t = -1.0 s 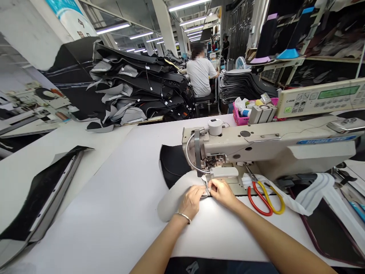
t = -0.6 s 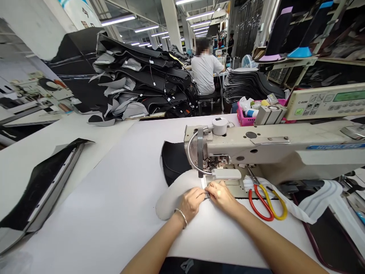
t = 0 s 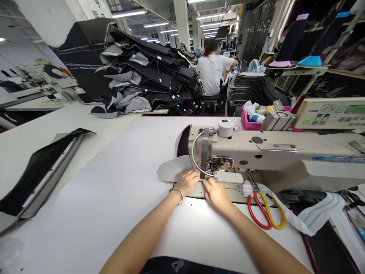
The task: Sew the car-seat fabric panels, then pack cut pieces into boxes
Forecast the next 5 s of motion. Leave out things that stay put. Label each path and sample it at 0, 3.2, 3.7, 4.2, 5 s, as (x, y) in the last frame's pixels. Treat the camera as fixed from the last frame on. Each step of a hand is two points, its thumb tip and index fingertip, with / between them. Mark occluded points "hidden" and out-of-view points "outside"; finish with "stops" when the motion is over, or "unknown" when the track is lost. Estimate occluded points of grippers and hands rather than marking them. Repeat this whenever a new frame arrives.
black fabric panel with grey backing: (178, 161) (146, 262) (168, 225) (166, 220) (208, 247)
black seat panel with wavy stitching and grey strips: (46, 175) hidden (100, 179) (95, 180) (147, 174)
left hand: (196, 178)/(201, 180) outside/(26, 246) (123, 220)/(124, 212) (145, 171)/(149, 171) (187, 198)/(191, 197)
right hand: (209, 189)/(203, 180) (96, 173)/(89, 156) (169, 186)/(161, 181) (163, 177)/(158, 172) (188, 207)/(195, 210)

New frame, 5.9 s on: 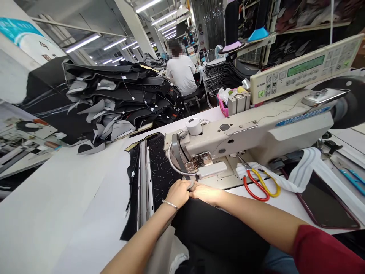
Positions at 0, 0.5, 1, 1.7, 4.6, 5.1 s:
black fabric panel with grey backing: (214, 236) (213, 237) (214, 237) (217, 228) (209, 218) outside
black seat panel with wavy stitching and grey strips: (147, 184) (149, 188) (152, 185) (152, 182) (154, 188) (154, 188)
long white plastic strip: hidden hidden hidden hidden (317, 207) (277, 251)
left hand: (185, 192)/(194, 187) (188, 193)/(195, 185) (190, 191)/(197, 184) (193, 184)/(198, 181) unknown
right hand: (190, 204)/(190, 199) (195, 200)/(192, 199) (196, 201)/(195, 202) (199, 193)/(202, 198) outside (244, 215)/(233, 212)

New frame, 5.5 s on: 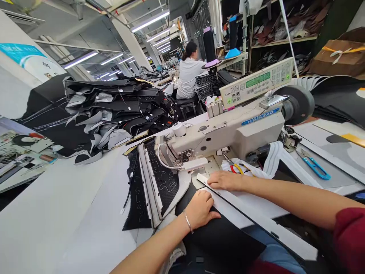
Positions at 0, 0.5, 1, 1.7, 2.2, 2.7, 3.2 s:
black fabric panel with grey backing: (222, 240) (210, 235) (218, 231) stops
long white plastic strip: (257, 216) (241, 241) hidden hidden hidden hidden hidden
left hand: (222, 215)/(214, 206) (194, 189)/(186, 200) (189, 190)/(189, 193) (191, 188)/(188, 192) (191, 188)/(188, 192) (192, 189)/(191, 193) (192, 188)/(191, 192)
right hand: (211, 189)/(213, 190) (203, 195)/(206, 195) (192, 197)/(194, 198) (192, 196)/(191, 194) (192, 196)/(193, 198) unknown

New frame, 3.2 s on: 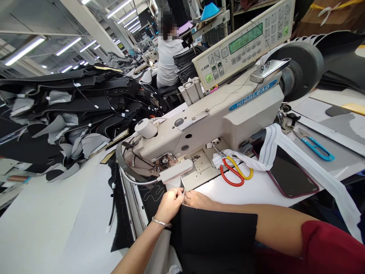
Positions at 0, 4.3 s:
black fabric panel with grey backing: (216, 237) (182, 240)
black seat panel with wavy stitching and grey strips: (130, 207) (125, 195)
left hand: (181, 195)/(179, 202) (144, 234)/(134, 215)
right hand: (184, 205)/(185, 203) (178, 217)/(176, 211)

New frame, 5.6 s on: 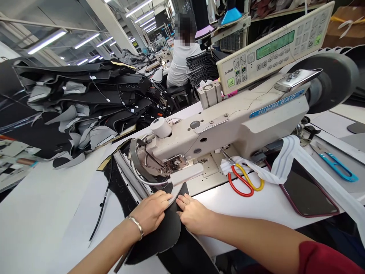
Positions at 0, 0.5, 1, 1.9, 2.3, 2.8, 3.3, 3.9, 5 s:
black fabric panel with grey backing: (177, 244) (186, 235) (186, 232) (190, 244) (189, 233) (184, 238) (185, 237) (185, 237) (175, 228)
black seat panel with wavy stitching and grey strips: (127, 186) (121, 200) (121, 202) (119, 207) (118, 204) (113, 200) (119, 202) stops
left hand: (159, 210)/(167, 212) (175, 200)/(178, 203) (180, 193)/(183, 193) (183, 190)/(187, 190) (182, 186)/(184, 183) (171, 192)/(175, 192) (176, 205)/(183, 189) (179, 203)/(185, 192) (179, 195)/(183, 190)
right hand: (180, 218)/(178, 214) (179, 208)/(181, 209) (183, 219)/(180, 214) (181, 213)/(179, 211) (180, 202)/(177, 197) (175, 218)/(166, 216) (182, 218)/(181, 211) (183, 217)/(181, 209) (185, 219)/(185, 215)

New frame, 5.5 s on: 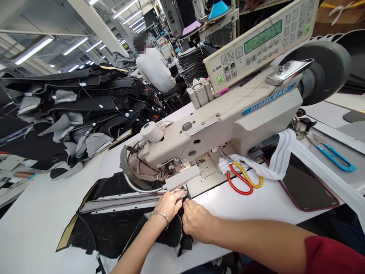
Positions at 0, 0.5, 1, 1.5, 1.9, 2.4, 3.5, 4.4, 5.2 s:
black fabric panel with grey backing: (177, 230) (181, 240) (180, 224) (180, 223) (182, 220) (182, 220) (180, 222) (175, 215) (163, 213)
black seat panel with wavy stitching and grey strips: (111, 213) (110, 219) (110, 211) (110, 210) (106, 212) (107, 212) (109, 211) (113, 213) (109, 206)
left hand: (180, 199)/(186, 193) (181, 203)/(187, 194) (179, 192)/(185, 188) (179, 190)/(184, 187) (179, 190)/(184, 187) (180, 191)/(183, 184) (180, 192)/(183, 183) (179, 191)/(182, 188) (179, 189)/(183, 185)
right hand: (187, 221)/(184, 212) (186, 218)/(181, 210) (182, 205)/(178, 198) (182, 204)/(178, 197) (181, 202)/(179, 196) (182, 208)/(179, 201) (182, 213)/(179, 205) (183, 216)/(180, 206) (181, 206)/(177, 198)

